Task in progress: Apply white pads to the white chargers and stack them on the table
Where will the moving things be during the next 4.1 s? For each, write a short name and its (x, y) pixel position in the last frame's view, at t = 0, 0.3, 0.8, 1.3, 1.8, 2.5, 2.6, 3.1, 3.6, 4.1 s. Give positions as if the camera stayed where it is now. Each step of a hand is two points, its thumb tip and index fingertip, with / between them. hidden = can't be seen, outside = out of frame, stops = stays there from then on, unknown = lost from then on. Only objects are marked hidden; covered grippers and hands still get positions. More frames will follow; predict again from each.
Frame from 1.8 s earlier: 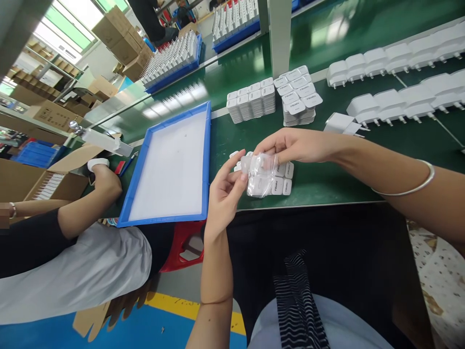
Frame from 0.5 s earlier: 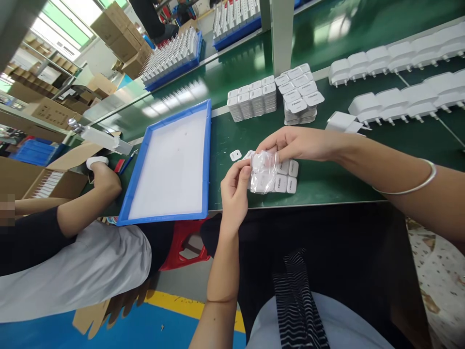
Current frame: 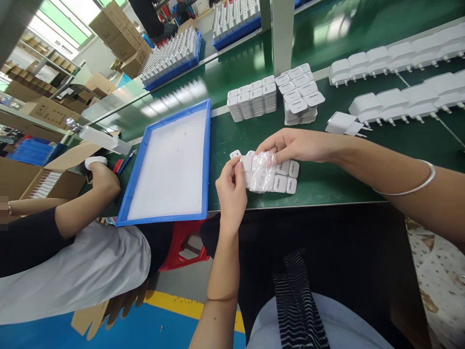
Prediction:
clear film sheet of white pads: (271, 174) (271, 174) (268, 170) (270, 144) (269, 151) (274, 159) (273, 162) (268, 169) (268, 173) (284, 145)
pair of white pads: (246, 171) (245, 172) (225, 167) hidden hidden hidden hidden hidden hidden hidden
white square pad: hidden hidden hidden hidden hidden hidden hidden hidden (244, 162) (201, 155)
left hand: (241, 162)/(243, 159) (241, 158)/(248, 170) (214, 159)/(222, 171) (224, 159)/(227, 170) (243, 162)/(243, 169) (247, 183)/(260, 154) (248, 187)/(256, 155) (248, 168)/(249, 158) (241, 160)/(246, 178) (201, 155)/(213, 160)
right hand: (265, 171)/(256, 172) (267, 169)/(256, 172) (265, 166)/(257, 167) (270, 139)/(265, 137) (266, 143)/(258, 141) (259, 154)/(257, 156) (260, 154)/(255, 156) (260, 162)/(250, 166) (262, 166)/(251, 170) (277, 140)/(270, 144)

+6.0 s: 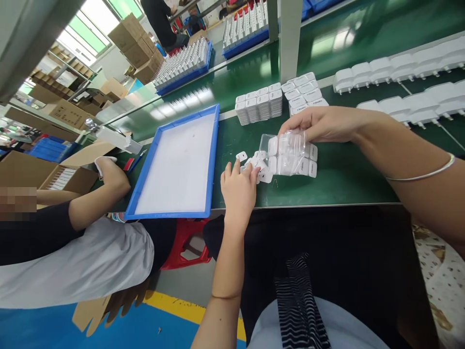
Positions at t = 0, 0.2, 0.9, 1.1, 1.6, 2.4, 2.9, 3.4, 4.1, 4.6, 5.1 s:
clear film sheet of white pads: (290, 155) (286, 162) (281, 161) (282, 165) (284, 165) (292, 153) (289, 162) (292, 160) (287, 151) (285, 160) (273, 160)
white square pad: hidden (267, 152) (260, 150) (255, 151) (246, 155) hidden hidden hidden hidden hidden hidden
white square pad: hidden hidden hidden hidden hidden (267, 164) (262, 165) (256, 166) hidden hidden hidden
left hand: (258, 169)/(255, 166) (257, 162)/(261, 152) (265, 169)/(268, 160) (265, 161)/(267, 154) (242, 152)/(247, 157) (261, 173)/(266, 171) (269, 171)/(269, 160) (251, 164)/(257, 153) (253, 167)/(254, 151) (275, 160)/(271, 147) (257, 151)/(255, 149)
right hand: (290, 150)/(281, 150) (284, 155)/(276, 157) (273, 156)/(265, 158) (273, 158)/(264, 164) (276, 158)/(265, 163) (289, 145)/(280, 148) (282, 155)/(268, 157) (286, 153)/(274, 155) (283, 147)/(274, 146) (271, 149)/(271, 152) (271, 165)/(269, 162)

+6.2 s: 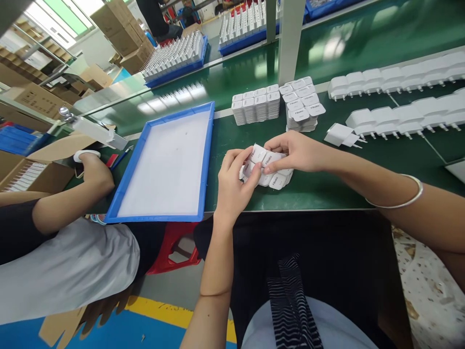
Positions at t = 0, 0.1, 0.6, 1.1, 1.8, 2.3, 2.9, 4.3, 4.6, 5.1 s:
clear film sheet of white pads: (267, 168) (269, 169) (277, 174) (276, 171) (278, 160) (277, 151) (270, 160) (278, 173) stops
pair of white pads: hidden hidden hidden (251, 161) (212, 163) hidden hidden hidden hidden hidden
left hand: (261, 164)/(259, 150) (260, 164)/(259, 150) (255, 162)/(262, 154) (244, 156)/(248, 150) (205, 164)/(211, 171) (255, 167)/(250, 174) (256, 161)/(253, 136) (246, 160)/(251, 149) (261, 162)/(257, 153) (243, 152)/(245, 164)
right hand: (263, 176)/(269, 169) (263, 177)/(271, 168) (260, 177)/(267, 172) (264, 173)/(264, 171) (269, 161)/(269, 159) (265, 154)/(270, 148) (262, 171)/(263, 164) (263, 177)/(267, 173) (260, 179)/(265, 176) (262, 181)/(268, 175)

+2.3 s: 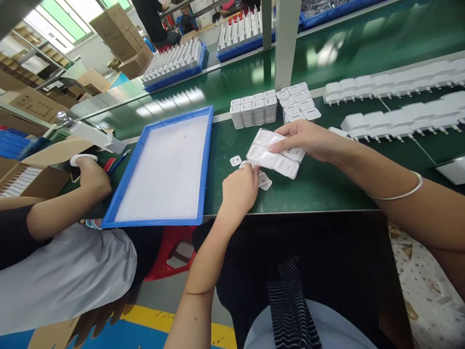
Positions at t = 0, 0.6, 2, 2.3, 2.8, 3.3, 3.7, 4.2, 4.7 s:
clear film sheet of white pads: (276, 154) (270, 163) (277, 175) (276, 176) (275, 177) (284, 165) (282, 160) (274, 162) (269, 164)
white square pad: hidden hidden hidden hidden (247, 170) (180, 149) hidden hidden hidden
left hand: (254, 169)/(250, 176) (256, 164)/(253, 140) (246, 163)/(251, 152) (261, 165)/(257, 156) (243, 156)/(245, 167) (218, 147)/(220, 155) (256, 169)/(254, 170) (263, 167)/(267, 143) (255, 163)/(259, 140)
right hand: (265, 157)/(269, 151) (262, 174)/(263, 166) (262, 180)/(266, 176) (260, 182)/(265, 179) (262, 184)/(268, 178) (270, 170)/(272, 168) (263, 159)/(267, 159) (261, 165)/(260, 164) (261, 163)/(267, 165)

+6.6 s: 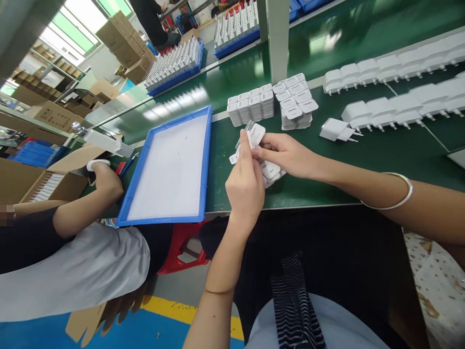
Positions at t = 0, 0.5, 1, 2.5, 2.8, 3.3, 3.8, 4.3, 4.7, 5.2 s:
clear film sheet of white pads: (262, 155) (258, 154) (256, 156) (268, 169) (271, 171) (273, 176) (274, 178) (277, 180) (273, 151) (274, 134)
white square pad: hidden hidden hidden (258, 150) (256, 153) (255, 158) (255, 166) (232, 157) hidden hidden
left hand: (256, 158)/(245, 132) (247, 155)/(240, 129) (201, 148)/(196, 134) (258, 161)/(258, 145) (258, 161)/(258, 149) (261, 169)/(259, 154) (250, 165)/(257, 158) (218, 149)/(219, 141) (226, 166)/(230, 157) (254, 170)/(252, 155)
right hand: (243, 154)/(251, 158) (245, 153)/(254, 157) (255, 152)/(259, 157) (260, 167)/(266, 167) (259, 171)/(265, 171) (259, 178)/(261, 178) (263, 177)/(270, 175) (267, 180)/(271, 179) (265, 142)/(270, 147) (276, 123)/(278, 129)

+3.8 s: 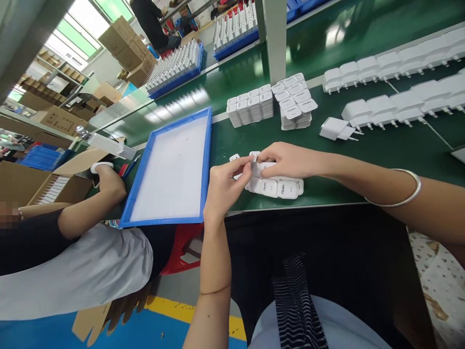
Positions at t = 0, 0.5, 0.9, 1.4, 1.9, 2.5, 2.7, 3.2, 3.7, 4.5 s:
clear film sheet of white pads: (274, 178) (276, 180) (273, 152) (273, 135) (279, 125) (271, 144) (264, 157) (267, 107) (273, 114) (274, 130)
white square pad: (255, 167) (232, 158) hidden hidden hidden hidden hidden hidden hidden hidden
left hand: (250, 165)/(257, 158) (218, 150)/(218, 142) (226, 167)/(230, 158) (254, 171)/(252, 155) (240, 168)/(241, 175) (236, 170)/(233, 163) (251, 167)/(230, 142) (207, 98)/(197, 66) (261, 108)/(261, 95) (252, 102)/(257, 126)
right hand: (263, 178)/(270, 175) (266, 180)/(270, 180) (264, 142)/(269, 148) (275, 124)/(277, 129) (279, 116)/(286, 122) (263, 137)/(269, 138) (254, 157)/(261, 155) (265, 122)/(269, 110) (261, 124)/(270, 114) (265, 140)/(271, 128)

